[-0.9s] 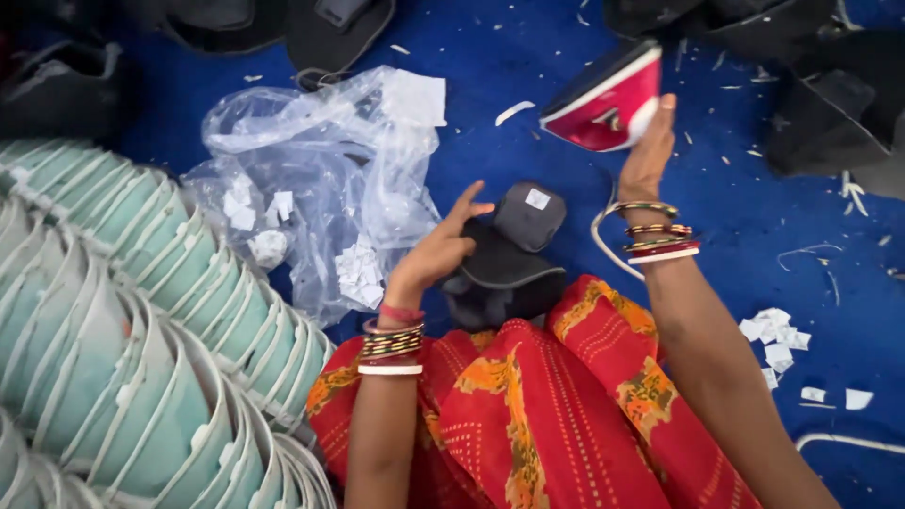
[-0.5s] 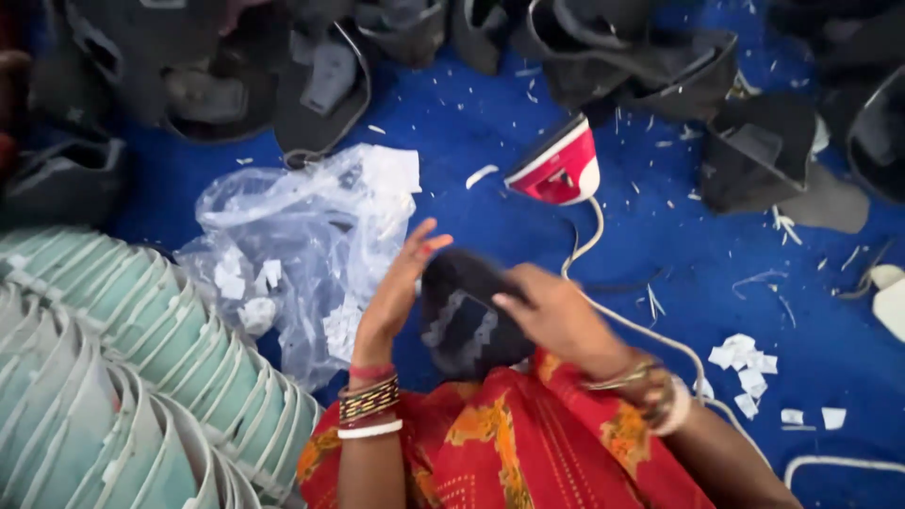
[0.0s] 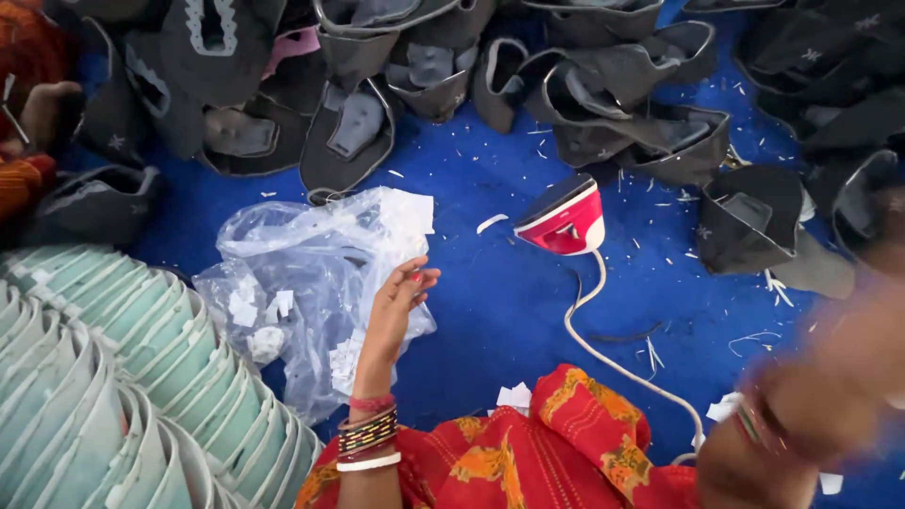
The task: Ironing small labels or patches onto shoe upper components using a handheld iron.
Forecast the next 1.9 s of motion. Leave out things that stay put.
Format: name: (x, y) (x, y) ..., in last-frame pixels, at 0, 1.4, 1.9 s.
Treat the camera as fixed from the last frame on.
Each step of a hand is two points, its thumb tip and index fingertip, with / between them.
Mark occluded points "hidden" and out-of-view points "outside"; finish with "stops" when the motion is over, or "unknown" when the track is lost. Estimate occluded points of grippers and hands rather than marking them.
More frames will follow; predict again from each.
red and white clothes iron: (564, 219) (526, 330) (522, 301)
left hand: (417, 277)/(428, 260) (429, 293)/(418, 257) (420, 296)/(417, 269)

